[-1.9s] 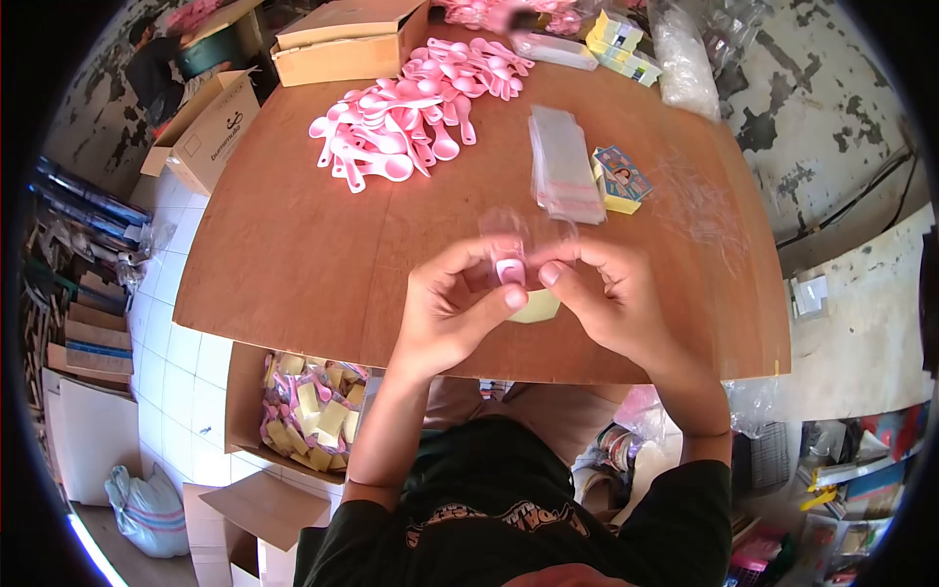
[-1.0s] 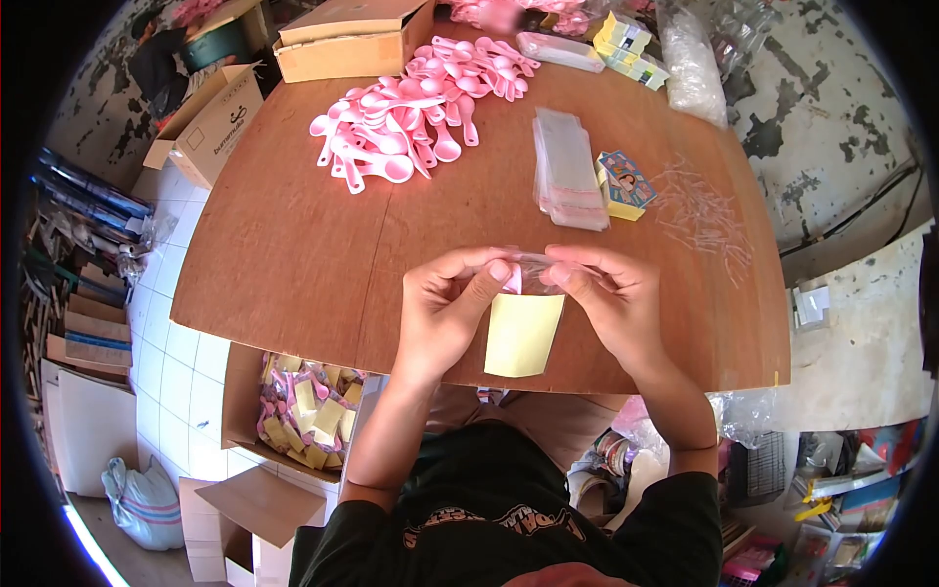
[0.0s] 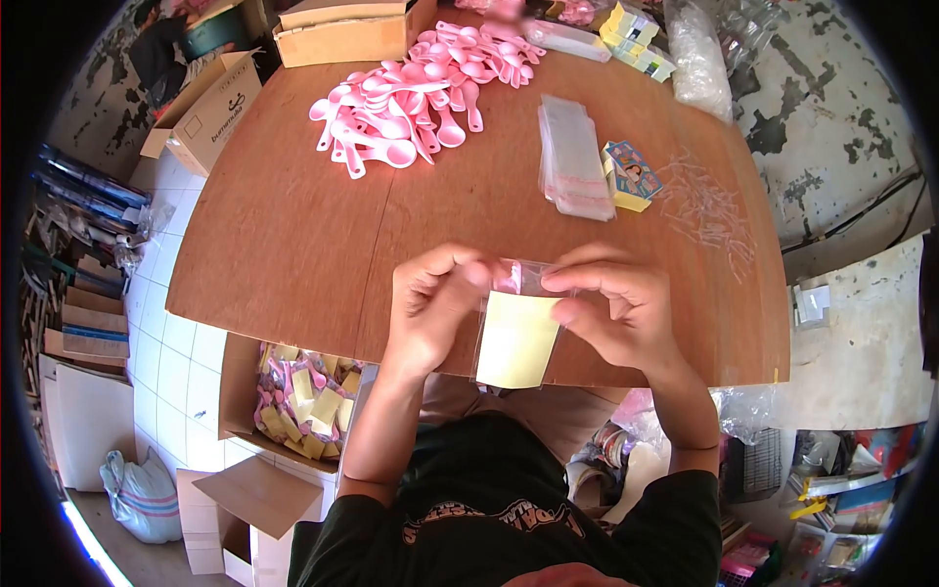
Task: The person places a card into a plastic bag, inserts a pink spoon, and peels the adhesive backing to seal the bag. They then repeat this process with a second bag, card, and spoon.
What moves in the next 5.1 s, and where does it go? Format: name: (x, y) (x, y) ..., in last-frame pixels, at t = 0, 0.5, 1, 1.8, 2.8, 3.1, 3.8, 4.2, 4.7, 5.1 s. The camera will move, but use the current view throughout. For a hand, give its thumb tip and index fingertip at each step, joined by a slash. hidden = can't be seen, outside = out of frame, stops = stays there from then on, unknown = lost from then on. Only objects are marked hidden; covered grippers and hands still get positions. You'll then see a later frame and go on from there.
clear bag packed with card and spoon: (519, 326) (357, 446) hidden hidden hidden hidden hidden hidden hidden hidden
clear plastic bag: (574, 158) (574, 158) (570, 151) (435, 249) (374, 237) (373, 234) (400, 239) (413, 238) (435, 268) (425, 275)
blue printed card with yellow back: (632, 170) (632, 170) (632, 170) (632, 170) (619, 149) (527, 247) (483, 267) (460, 255) (464, 279) (449, 286)
left hand: (491, 282)/(499, 267) (372, 443)/(377, 417) (462, 456)/(477, 421) (441, 267)/(454, 240) (414, 242)/(426, 212) (421, 233)/(428, 207) (477, 255)/(490, 232) (492, 266)/(503, 241) (426, 263)/(422, 214) (430, 267)/(434, 222)
right hand: (560, 301)/(550, 282) (581, 232)/(582, 189) (569, 207)/(591, 170) (569, 291)/(560, 243) (644, 161)/(644, 149) (566, 243)/(558, 228) (535, 265)/(520, 241) (526, 276)/(520, 257) (516, 279)/(515, 252) (497, 311)/(486, 299)

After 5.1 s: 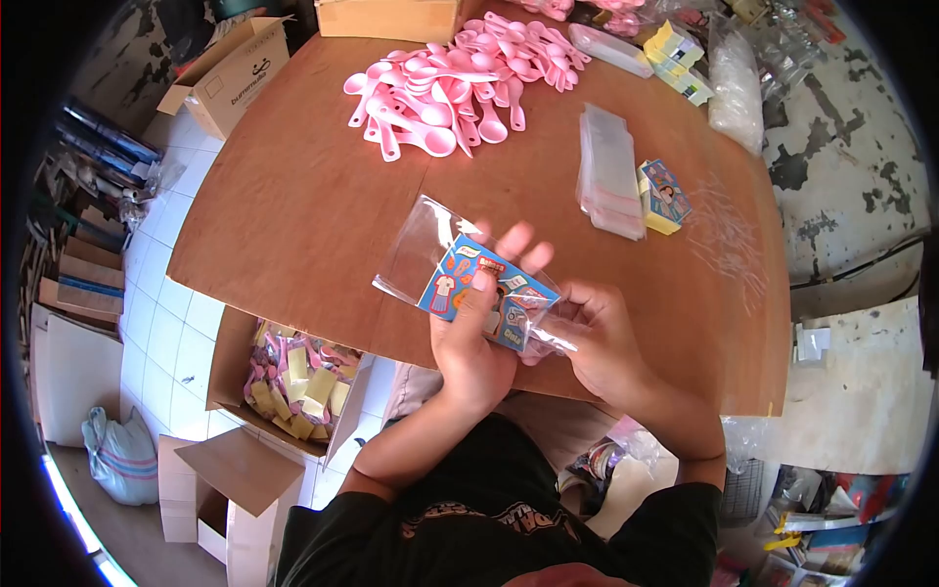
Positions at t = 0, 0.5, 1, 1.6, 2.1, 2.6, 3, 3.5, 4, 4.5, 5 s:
clear plastic bag: (472, 282) (487, 284) (414, 273) (404, 271) (414, 258) (484, 269) (539, 277) (603, 263) (591, 317) (608, 344) (593, 314)
blue printed card with yellow back: (487, 292) (470, 280) (366, 255) (355, 254) (367, 235) (446, 242) (493, 251) (574, 279) (587, 311) (598, 342) (608, 371)
pink plastic spoon: (516, 103) (516, 103) (516, 103) (524, 103) (559, 278) (529, 308) (563, 273) (614, 278) (587, 352) (601, 367) (595, 356)
left hand: (478, 272)/(482, 223) (506, 292)/(519, 249) (381, 252)/(397, 213) (379, 252)/(383, 219) (355, 218)/(382, 201) (432, 229)/(473, 218) (471, 241)/(513, 225) (552, 285)/(527, 206) (578, 301)/(592, 270) (582, 332)/(617, 291) (568, 300)/(578, 246)
right hand: (533, 324)/(522, 309) (522, 330)/(513, 318) (520, 290)/(511, 279) (539, 130)/(554, 128) (610, 327)/(610, 323) (582, 355)/(578, 357) (615, 317)/(618, 310) (650, 248)/(647, 236) (622, 287)/(627, 264) (643, 283)/(647, 274) (732, 209)/(731, 206)

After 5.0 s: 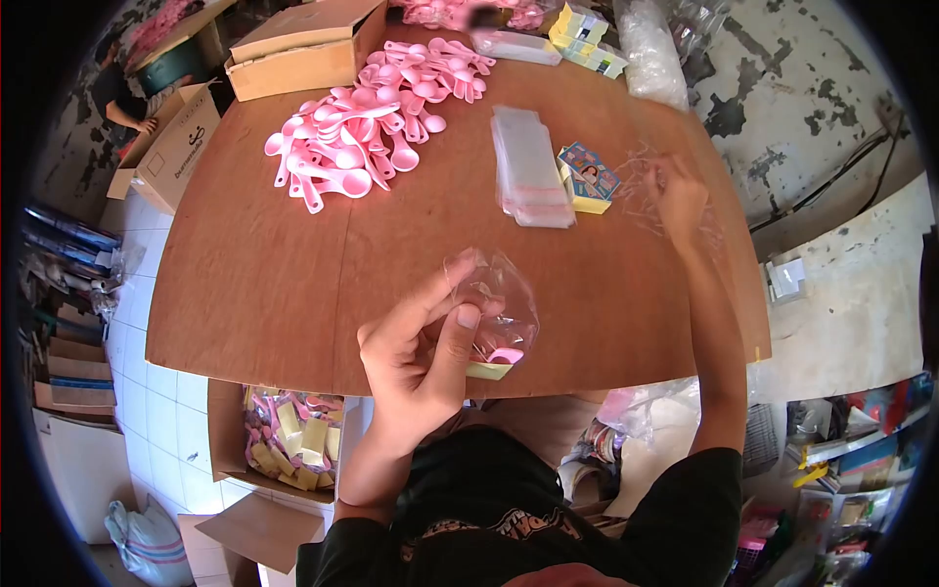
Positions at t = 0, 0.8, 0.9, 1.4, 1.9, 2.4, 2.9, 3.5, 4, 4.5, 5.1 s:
clear plastic bag: (497, 316) (491, 286) (482, 291) (482, 290) (467, 291) (471, 298) (467, 301) (463, 303) (469, 303) hidden hidden
blue printed card with yellow back: (487, 370) (489, 321) (481, 323) (483, 317) (466, 309) (466, 312) (461, 312) (460, 315) (467, 313) hidden hidden
pink plastic spoon: (505, 355) (514, 285) (509, 290) (505, 283) (494, 271) (495, 272) (486, 269) (487, 271) (497, 266) hidden hidden
left hand: (470, 308)/(467, 256) (452, 271)/(457, 246) (448, 272)/(447, 242) (458, 274)/(416, 204) (449, 266)/(444, 240) (444, 265)/(449, 256) (430, 269)/(446, 261) (441, 265)/(436, 249) (456, 305)/(436, 253) (340, 453)/(337, 426) (476, 443)/(488, 416)
right hand: (659, 171)/(657, 168) (525, 290)/(522, 249) (514, 286)/(506, 263) (523, 260)/(516, 251) (513, 261)/(501, 248) (511, 265)/(497, 256) (513, 264)/(498, 267) (492, 293)/(499, 273) (500, 288)/(501, 267) (535, 228)/(544, 191) (526, 221)/(542, 186)

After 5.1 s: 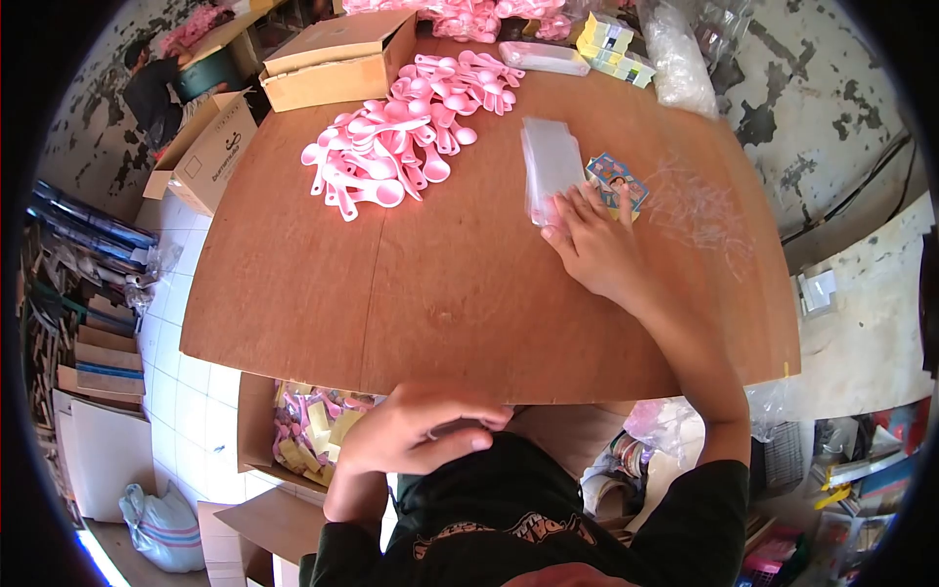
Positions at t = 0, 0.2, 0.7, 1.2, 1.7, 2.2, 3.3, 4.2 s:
clear plastic bag: (553, 172) (553, 172) (489, 224) (445, 332) (459, 320) (452, 293) (437, 295) (453, 305)
blue printed card with yellow back: (618, 182) (618, 182) (618, 182) (618, 182) (616, 180) (586, 194) (471, 295) (457, 309)
left hand: (489, 443)/(502, 417) (512, 401)/(525, 379) (479, 314)/(486, 274) (450, 337)/(481, 310) (470, 315)/(484, 289) (447, 284)/(450, 254) (463, 290)/(479, 267) (435, 286)/(430, 246)
right hand: (552, 231)/(569, 197) (552, 228)/(572, 193) (521, 322)/(533, 254) (617, 219)/(625, 194) (624, 191)/(637, 187) (621, 206)/(618, 196) (525, 299)/(512, 283) (515, 319)/(506, 310)

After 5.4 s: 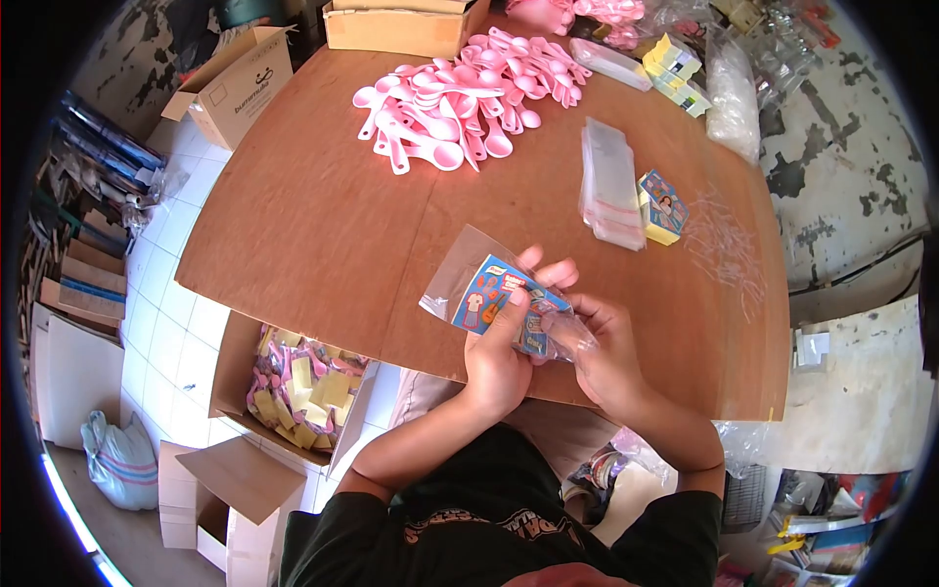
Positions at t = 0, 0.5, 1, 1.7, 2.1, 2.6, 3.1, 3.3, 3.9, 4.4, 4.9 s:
clear plastic bag: (499, 296) (454, 274) (385, 286) (414, 282) (458, 276) (461, 270) (429, 267) (432, 269) (438, 269) (453, 273) (505, 294)
blue printed card with yellow back: (511, 307) (446, 270) (348, 268) (379, 264) (421, 260) (426, 258) (391, 258) (395, 261) (402, 264) (417, 262) (466, 281)
pink plastic spoon: (496, 136) (496, 136) (496, 136) (493, 216) (548, 280) (558, 288) (544, 321) (525, 313) (522, 307) (522, 305) (501, 293)
left hand: (518, 290)/(530, 251) (468, 272)/(482, 232) (350, 257)/(364, 221) (382, 249)/(398, 219) (417, 241)/(434, 213) (435, 241)/(431, 206) (390, 241)/(394, 209) (398, 246)/(403, 210) (398, 256)/(414, 211) (414, 249)/(433, 214) (473, 265)/(493, 237)
right hand: (548, 312)/(540, 306) (508, 336)/(504, 323) (512, 178)/(504, 165) (523, 223)/(520, 210) (578, 294)/(585, 286) (579, 313)/(584, 299) (559, 340)/(553, 329) (552, 337)/(538, 320) (563, 327)/(548, 284) (563, 324)/(551, 280) (563, 314)/(552, 274)

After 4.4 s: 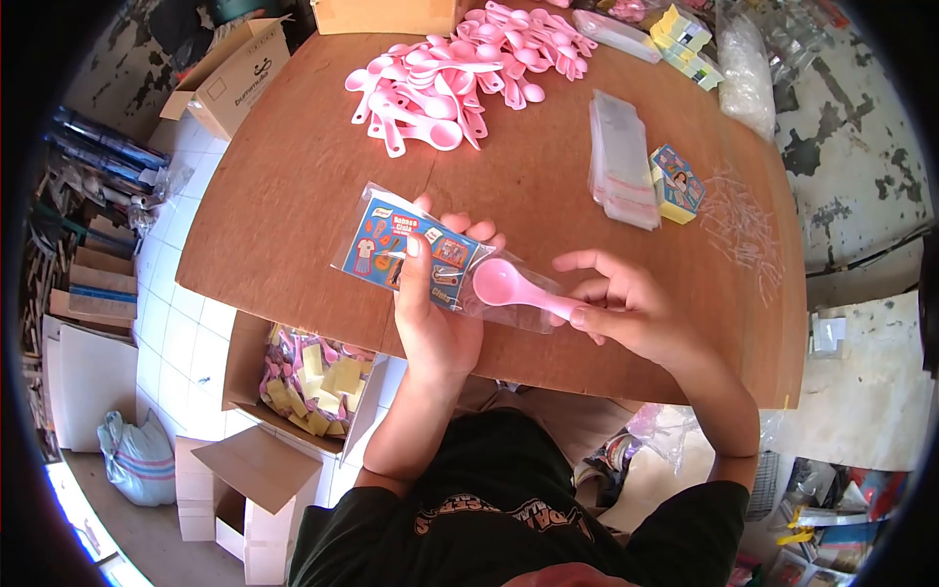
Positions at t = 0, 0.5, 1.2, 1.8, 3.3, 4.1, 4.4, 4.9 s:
clear plastic bag: (449, 263) (507, 283) (606, 267) (591, 347) (602, 275) (584, 289) (580, 316) (582, 324)
blue printed card with yellow back: (409, 252) (464, 271) (512, 333) (561, 395) (589, 310) (579, 317) (577, 332) (577, 339)
pink plastic spoon: (528, 292) (507, 280) (597, 278) hidden (598, 277) (587, 268) (584, 272) (586, 276)
left hand: (403, 239)/(426, 199) (469, 255)/(493, 221) (587, 300)/(563, 220) (583, 304)/(594, 270) (572, 260)/(585, 241) (563, 257)/(576, 241) (553, 263)/(570, 248) (538, 267)/(565, 265)
right hand: (571, 314)/(558, 266) (570, 305)/(558, 260) (646, 255)/(641, 246) (625, 286)/(639, 277) (693, 233)/(689, 207) (622, 268)/(610, 254) (626, 273)/(612, 259) (631, 281)/(616, 283)

